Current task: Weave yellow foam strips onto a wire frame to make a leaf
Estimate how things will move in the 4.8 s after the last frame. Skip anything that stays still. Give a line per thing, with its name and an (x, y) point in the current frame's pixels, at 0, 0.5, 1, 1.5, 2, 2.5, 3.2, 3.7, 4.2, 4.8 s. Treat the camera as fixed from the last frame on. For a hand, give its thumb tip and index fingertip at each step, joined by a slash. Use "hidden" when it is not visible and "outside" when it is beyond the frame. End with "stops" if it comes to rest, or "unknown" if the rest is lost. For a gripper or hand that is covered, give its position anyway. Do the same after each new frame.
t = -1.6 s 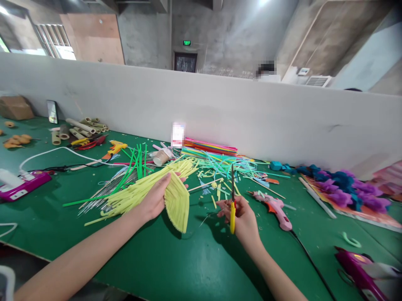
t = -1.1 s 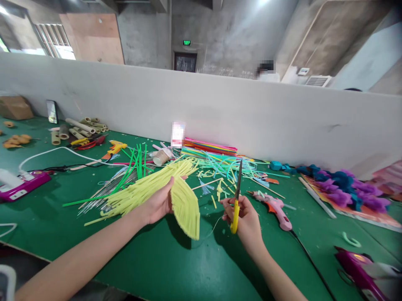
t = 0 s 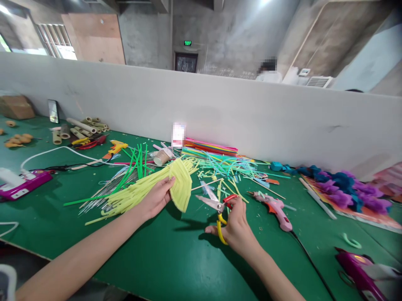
yellow woven leaf on wire stem: (180, 186) (178, 183) (178, 183) (178, 183) (177, 183) (177, 184) (170, 174) (181, 182) (184, 186) (185, 190)
scissors with red and yellow handles: (222, 209) (212, 213) (209, 215) (207, 217) (207, 218) (206, 219) (222, 205) (220, 200) stops
left hand: (177, 180)/(182, 177) (176, 177)/(180, 175) (174, 178)/(179, 175) (172, 178)/(179, 175) (171, 178)/(178, 175) (171, 178)/(179, 175) (164, 171)/(165, 164) (181, 186)/(179, 168) (188, 192)/(184, 173) (191, 199)/(188, 177)
right hand: (208, 222)/(223, 204) (206, 222)/(218, 208) (203, 227)/(213, 210) (203, 226)/(209, 212) (210, 226)/(210, 214) (210, 226)/(211, 216) (220, 208)/(229, 211) (211, 206)/(207, 208) (208, 209)/(205, 208) (211, 206)/(209, 208)

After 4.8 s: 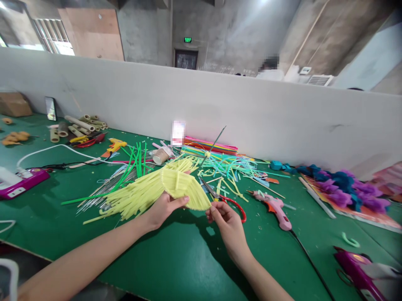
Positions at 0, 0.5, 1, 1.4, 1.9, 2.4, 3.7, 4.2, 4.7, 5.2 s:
yellow woven leaf on wire stem: (185, 189) (185, 190) (185, 189) (185, 189) (186, 192) (186, 192) (191, 190) (186, 180) (173, 165) (174, 168)
left hand: (191, 198)/(188, 175) (193, 203)/(193, 180) (193, 203)/(193, 180) (193, 202)/(196, 191) (195, 206)/(198, 202) (193, 203)/(196, 194) (183, 190)/(186, 180) (173, 177)/(176, 172) (161, 168)/(163, 165) (161, 169)/(165, 167)
right hand: (211, 205)/(209, 207) (212, 205)/(210, 206) (214, 205)/(211, 208) (211, 207)/(208, 209) (211, 208)/(213, 215) (213, 205)/(209, 203) (221, 205)/(218, 192) (213, 211)/(217, 190) (174, 210)/(185, 197) (185, 202)/(185, 204)

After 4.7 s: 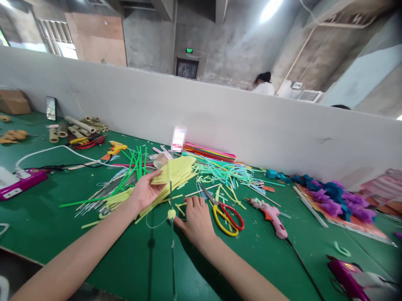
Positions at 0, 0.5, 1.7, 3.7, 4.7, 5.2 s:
yellow woven leaf on wire stem: (173, 171) (175, 173) (187, 191) hidden (197, 218) (206, 206)
left hand: (161, 173)/(164, 170) (162, 174)/(165, 172) (173, 180)/(179, 181) (180, 186)/(187, 195) (177, 199)/(176, 202) (188, 214)/(188, 215)
right hand: (173, 216)/(184, 203) (185, 208)/(184, 209) (219, 178)/(209, 185) unknown

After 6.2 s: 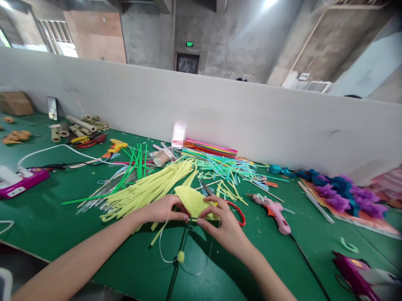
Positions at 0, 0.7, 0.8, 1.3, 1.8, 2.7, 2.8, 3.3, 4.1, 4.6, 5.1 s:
yellow woven leaf on wire stem: (195, 202) (199, 200) (202, 198) (202, 199) (205, 200) stops
single yellow fuzzy strip: (173, 219) (180, 215) (182, 213) (193, 213) (198, 212) (217, 215) (217, 215) (216, 216) (211, 216) (199, 218) (199, 216)
right hand: (200, 220)/(202, 218) (205, 214)/(204, 215) (208, 212)/(208, 213) (220, 201)/(219, 203) (243, 191)/(244, 196) (274, 191)/(272, 194) (272, 190)/(271, 193) (269, 191)/(257, 193) (252, 191)/(241, 196) (231, 195)/(220, 199) (216, 203)/(209, 200)

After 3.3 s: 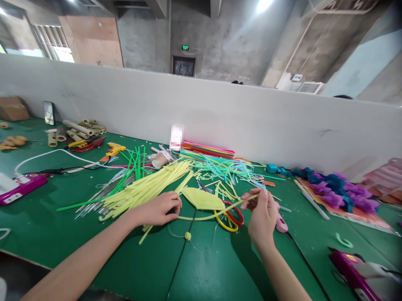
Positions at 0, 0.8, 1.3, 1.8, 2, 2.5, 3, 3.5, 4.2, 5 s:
single yellow fuzzy strip: (214, 216) (209, 216) (198, 219) (197, 217) (197, 225) (196, 225) (197, 226) (198, 227) (194, 230) (191, 228)
left hand: (179, 216)/(178, 216) (186, 202)/(187, 202) (185, 193)/(185, 197) (189, 198)/(192, 200) (193, 208)/(192, 215) (196, 219)/(192, 228) (197, 220)/(190, 227) (196, 220)/(190, 225) (195, 219)/(198, 218) (197, 245)/(196, 238)
right hand: (264, 189)/(253, 192) (249, 190)/(238, 195) (228, 195)/(218, 199) (213, 204)/(207, 200) (204, 211)/(200, 211) (197, 217)/(193, 218) (203, 215)/(199, 212) (203, 213)/(200, 209) (199, 213)/(196, 214) (203, 212)/(200, 216)

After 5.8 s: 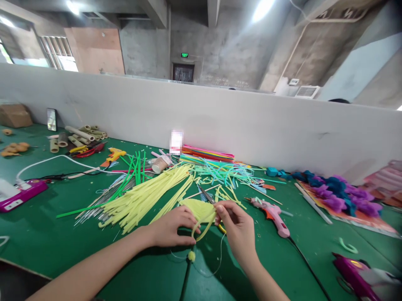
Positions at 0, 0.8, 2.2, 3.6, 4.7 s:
single yellow fuzzy strip: (200, 236) (199, 229) (199, 221) (196, 222) (195, 222)
left hand: (198, 247)/(202, 237) (203, 250)/(202, 244) (196, 222)/(198, 225) (199, 223)/(200, 219) (200, 229)/(195, 226)
right hand: (217, 207)/(214, 209) (201, 211)/(198, 218) (201, 216)/(202, 214) (199, 218)/(201, 223) (207, 209)/(209, 214)

